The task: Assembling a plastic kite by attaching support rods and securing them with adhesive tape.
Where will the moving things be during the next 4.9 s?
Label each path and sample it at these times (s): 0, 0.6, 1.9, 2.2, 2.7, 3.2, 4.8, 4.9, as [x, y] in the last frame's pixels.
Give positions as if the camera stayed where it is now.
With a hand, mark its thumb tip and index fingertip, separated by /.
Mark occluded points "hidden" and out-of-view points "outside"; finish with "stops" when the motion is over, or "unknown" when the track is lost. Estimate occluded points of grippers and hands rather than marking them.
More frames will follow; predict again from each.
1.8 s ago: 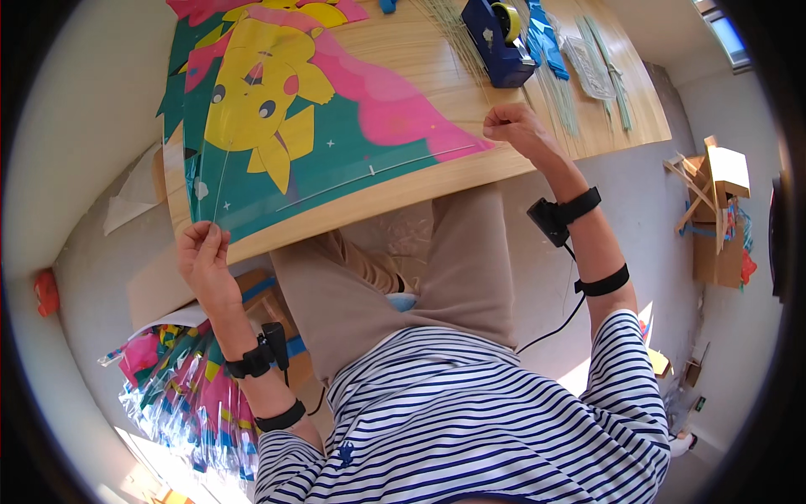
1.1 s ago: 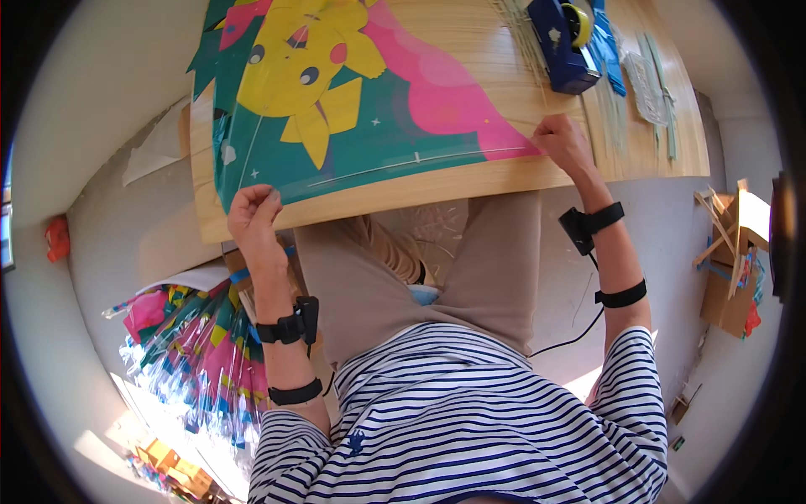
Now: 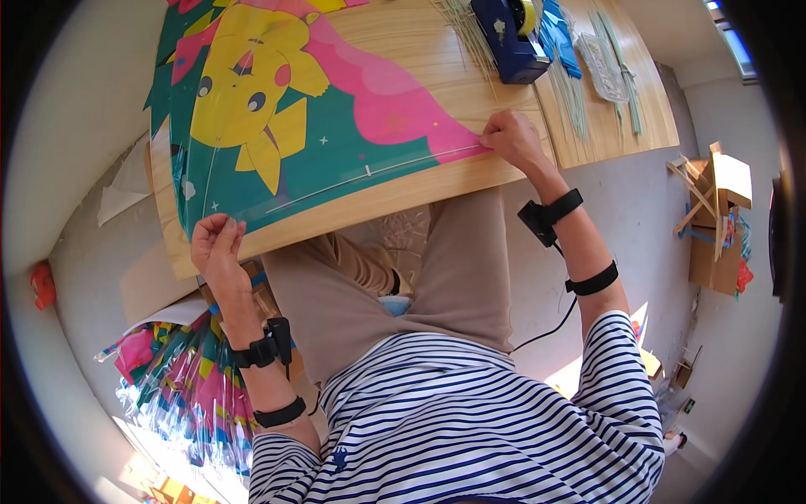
left hand: [229, 220]/[224, 219] [234, 219]/[227, 218] [250, 212]/[247, 208] [254, 211]/[249, 210] [254, 213]/[251, 212] [254, 215]/[252, 214] [383, 241]/[358, 182] [380, 239]/[356, 181]

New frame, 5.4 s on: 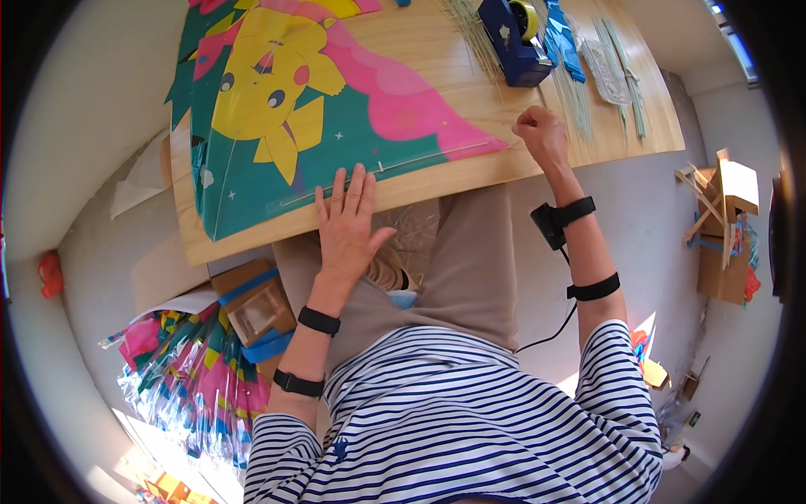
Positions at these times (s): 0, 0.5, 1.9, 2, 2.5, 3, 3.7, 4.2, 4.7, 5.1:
short piece of clear tape: hidden hidden hidden hidden hidden hidden [534, 62] [538, 85] [532, 80] [529, 81]
left hand: [389, 232]/[372, 175] [387, 231]/[374, 173] [275, 204]/[276, 202] [276, 204]/[277, 202] [277, 205]/[276, 205] [269, 220]/[269, 216] [309, 232]/[307, 232] stops
right hand: [513, 129]/[516, 127] [393, 164]/[391, 162] [300, 197]/[293, 197] [302, 197]/[294, 197] [385, 171]/[381, 170] [522, 94]/[525, 91] [542, 56]/[538, 63] [548, 91]/[541, 97] [538, 79]/[535, 80] [536, 80]/[534, 83]

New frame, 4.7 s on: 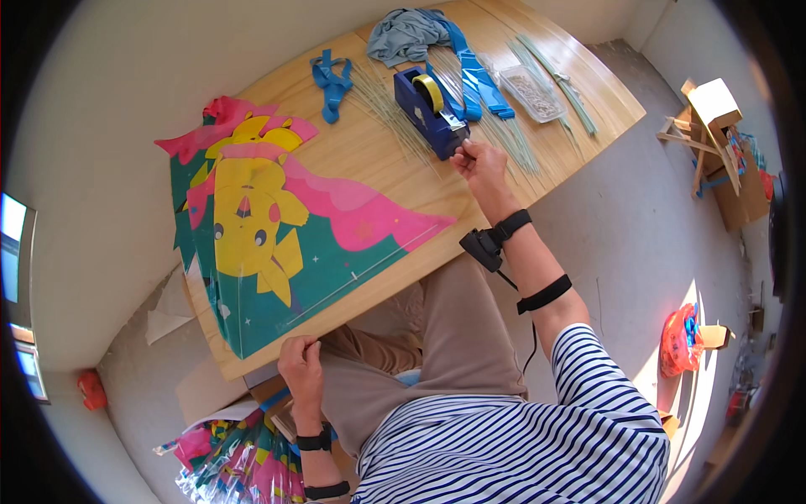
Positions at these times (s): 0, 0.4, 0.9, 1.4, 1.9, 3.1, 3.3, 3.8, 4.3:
short piece of clear tape: [461, 144] [460, 145] [425, 148] [322, 241] [324, 245] [328, 234] hidden hidden hidden
left hand: [315, 345]/[312, 343] [316, 345]/[312, 342] [316, 341]/[311, 338] [354, 335]/[347, 324] [367, 323]/[359, 312] [378, 314]/[368, 298] [376, 313]/[367, 297] [376, 314]/[367, 294] [336, 331]/[328, 324]
right hand: [466, 140]/[464, 142] [465, 141]/[464, 145] [424, 156]/[427, 161] [351, 262]/[354, 264] [351, 263]/[354, 264] [348, 249]/[345, 244] [351, 256]/[346, 253] [358, 274]/[354, 272] [352, 278]/[345, 276]

